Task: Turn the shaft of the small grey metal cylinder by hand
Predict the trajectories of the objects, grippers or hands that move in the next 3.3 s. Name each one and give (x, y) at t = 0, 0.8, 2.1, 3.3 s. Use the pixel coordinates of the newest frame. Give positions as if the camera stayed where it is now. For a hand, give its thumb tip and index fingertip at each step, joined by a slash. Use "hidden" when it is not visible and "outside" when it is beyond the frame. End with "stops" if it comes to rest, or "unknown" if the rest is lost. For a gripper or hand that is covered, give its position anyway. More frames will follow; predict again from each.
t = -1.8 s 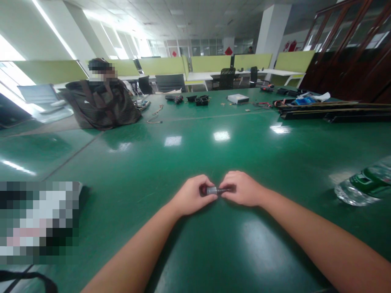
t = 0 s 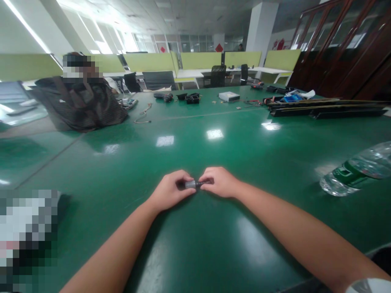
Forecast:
right hand: (202, 187)/(199, 184) (216, 181)/(214, 180) (203, 190)/(200, 188) (210, 187)/(208, 186)

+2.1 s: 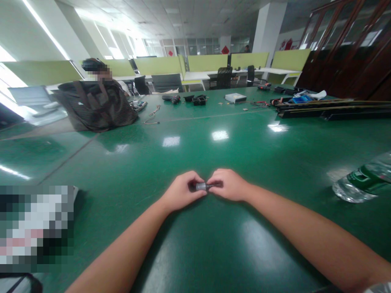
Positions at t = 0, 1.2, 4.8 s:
right hand: (211, 190)/(207, 188) (217, 187)/(215, 186) unknown

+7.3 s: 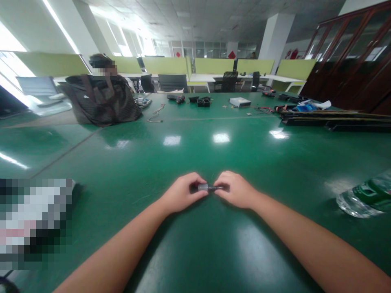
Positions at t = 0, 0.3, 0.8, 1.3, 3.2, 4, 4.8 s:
right hand: (216, 193)/(215, 190) (216, 193)/(216, 190) (230, 187)/(229, 185) (215, 191)/(215, 190) (227, 179)/(223, 169) (214, 192)/(214, 189) (219, 191)/(218, 188)

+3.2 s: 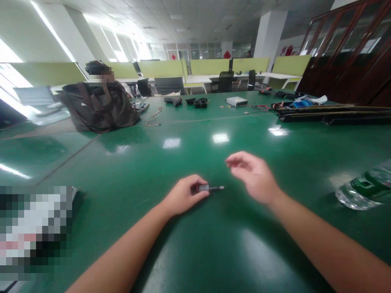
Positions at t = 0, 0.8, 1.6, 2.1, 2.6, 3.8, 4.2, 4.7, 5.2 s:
right hand: (225, 179)/(221, 170) (214, 192)/(213, 190) (218, 191)/(217, 189) (231, 185)/(229, 183) (213, 193)/(213, 191) (218, 194)/(217, 191) (221, 192)/(220, 190) (232, 187)/(231, 184) (216, 195)/(212, 190)

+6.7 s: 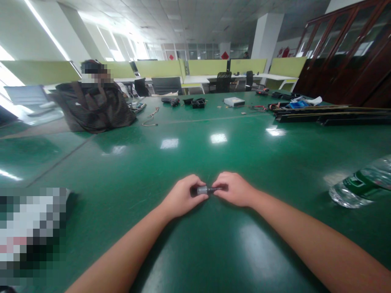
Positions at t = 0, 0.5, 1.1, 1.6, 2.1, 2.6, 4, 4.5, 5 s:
right hand: (216, 193)/(213, 191) (218, 192)/(215, 190) (229, 187)/(226, 185) (210, 194)/(207, 191) stops

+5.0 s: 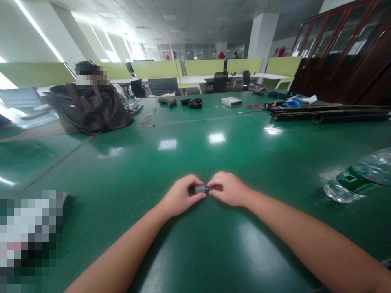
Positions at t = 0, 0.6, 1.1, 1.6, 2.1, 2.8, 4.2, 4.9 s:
right hand: (210, 193)/(207, 190) (215, 191)/(212, 190) (225, 187)/(222, 186) (211, 192)/(209, 188) (210, 193)/(207, 191) (213, 192)/(210, 190) (226, 187)/(222, 185) (209, 192)/(207, 189)

